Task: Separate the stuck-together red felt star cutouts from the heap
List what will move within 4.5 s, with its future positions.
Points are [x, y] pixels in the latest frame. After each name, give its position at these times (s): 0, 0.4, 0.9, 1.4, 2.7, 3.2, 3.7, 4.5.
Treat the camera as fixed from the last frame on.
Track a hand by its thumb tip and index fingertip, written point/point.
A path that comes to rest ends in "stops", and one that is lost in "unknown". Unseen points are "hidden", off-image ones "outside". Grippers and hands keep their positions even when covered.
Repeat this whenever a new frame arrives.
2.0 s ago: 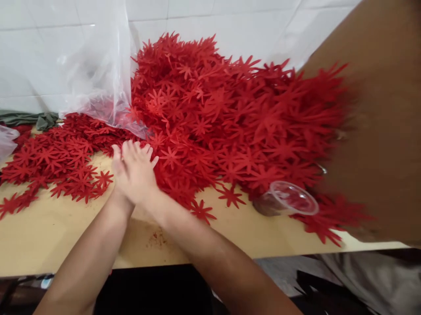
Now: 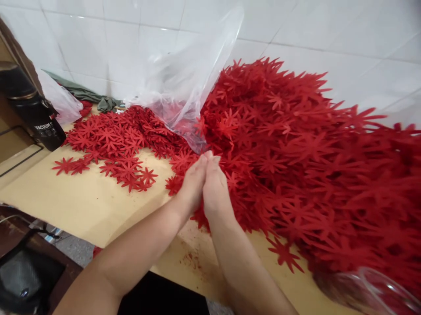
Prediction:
left hand: [207, 160]/[217, 151] [185, 152]/[214, 146] [202, 156]/[225, 150] [202, 156]/[225, 149] [208, 155]/[239, 150] [206, 156]/[230, 143] [207, 156]/[227, 147] [218, 160]/[230, 165]
right hand: [214, 157]/[204, 151] [195, 170]/[195, 150] [209, 171]/[217, 148] [219, 168]/[220, 152] [213, 168]/[222, 141] [208, 163]/[214, 137] [214, 166]/[207, 144] [247, 152]/[226, 146]

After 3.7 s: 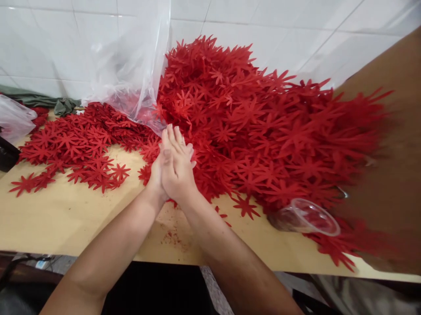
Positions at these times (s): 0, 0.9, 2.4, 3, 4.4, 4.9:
stack of red felt star cutouts: hidden [178, 162] [180, 159] [186, 155] [185, 160] [197, 162]
left hand: [164, 143]/[180, 131] [175, 144]/[185, 147] [177, 148]/[180, 147] [184, 153]/[182, 144] [189, 156]/[187, 155] [199, 161]/[198, 159]
right hand: [164, 151]/[162, 131] [193, 132]/[181, 129] [299, 217]/[292, 216] [185, 158]/[186, 158] [216, 163]/[227, 140] [294, 217]/[306, 201]

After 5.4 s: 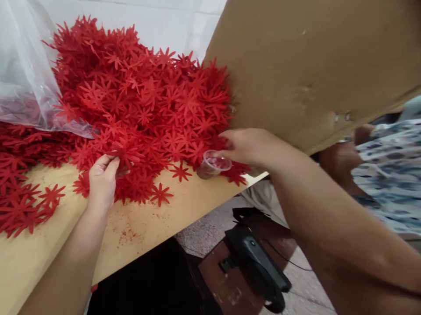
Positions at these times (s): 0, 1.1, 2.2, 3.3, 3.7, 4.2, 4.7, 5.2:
stack of red felt star cutouts: [118, 158] [123, 155] [104, 165] [114, 162] [85, 163] [101, 153] [117, 161] [120, 160]
left hand: [121, 158]/[120, 156] [123, 155]/[123, 155] [113, 166]/[111, 161] [107, 155]/[100, 160] [86, 150]/[78, 160] [109, 153]/[102, 157] [124, 158]/[117, 158] [121, 155]/[123, 160]
right hand: [211, 156]/[213, 150] [120, 163]/[117, 159] [130, 146]/[140, 159] [119, 166]/[125, 166] [128, 155]/[134, 153] [136, 147]/[138, 144] [117, 171]/[119, 160] [129, 150]/[131, 156]

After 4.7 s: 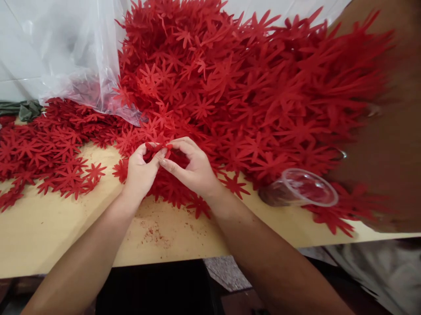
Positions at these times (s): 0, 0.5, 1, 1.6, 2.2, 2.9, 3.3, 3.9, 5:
stack of red felt star cutouts: [161, 151] [164, 151] [165, 150] [170, 150] [164, 155] [164, 148] [171, 152] [165, 154] [166, 148]
left hand: [169, 150]/[160, 148] [167, 146]/[167, 151] [161, 151]/[165, 147] [176, 154]/[173, 147] [168, 152]/[164, 150] [171, 156]/[170, 147] [169, 156]/[169, 149] [173, 161]/[172, 151] [165, 150]/[162, 151]
right hand: [159, 162]/[162, 151] [178, 142]/[177, 149] [180, 144]/[180, 130] [177, 146]/[178, 149] [180, 144]/[180, 137] [174, 151]/[173, 153] [209, 128]/[210, 121] [172, 153]/[171, 155] [178, 146]/[176, 137]

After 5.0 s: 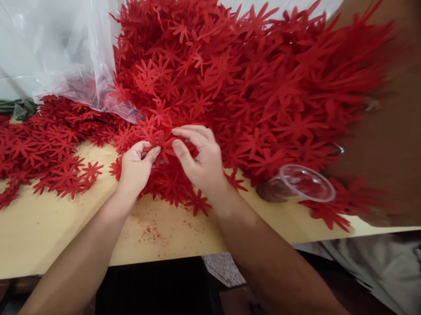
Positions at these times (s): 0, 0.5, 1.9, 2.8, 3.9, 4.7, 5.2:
left hand: [161, 148]/[158, 149] [172, 151]/[165, 152] [150, 136]/[147, 140] [171, 149]/[163, 147] [167, 151]/[160, 134] [162, 150]/[159, 151] [160, 150]/[154, 146]
right hand: [173, 143]/[172, 134] [172, 141]/[175, 141] [163, 157]/[163, 151] [173, 143]/[178, 157] [171, 144]/[172, 142] [183, 132]/[187, 143] [178, 136]/[181, 137]

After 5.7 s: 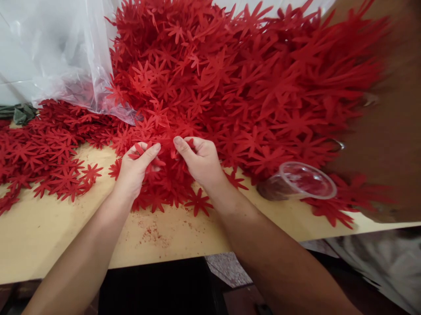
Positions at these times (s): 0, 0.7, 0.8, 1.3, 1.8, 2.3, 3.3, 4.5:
stack of red felt star cutouts: [160, 152] [160, 152] [159, 153] [150, 145] [156, 147] [155, 139] [154, 136] [165, 147]
left hand: [162, 145]/[149, 152] [175, 150]/[165, 147] [173, 150]/[163, 149] [151, 135]/[140, 152] [164, 145]/[152, 149] [155, 138]/[146, 147] [154, 140]/[150, 147] [169, 151]/[158, 163]
right hand: [173, 137]/[176, 155] [167, 145]/[172, 161] [166, 145]/[173, 161] [163, 154]/[160, 148] [172, 142]/[171, 144] [179, 135]/[182, 148] [186, 129]/[188, 137] [185, 130]/[181, 140]

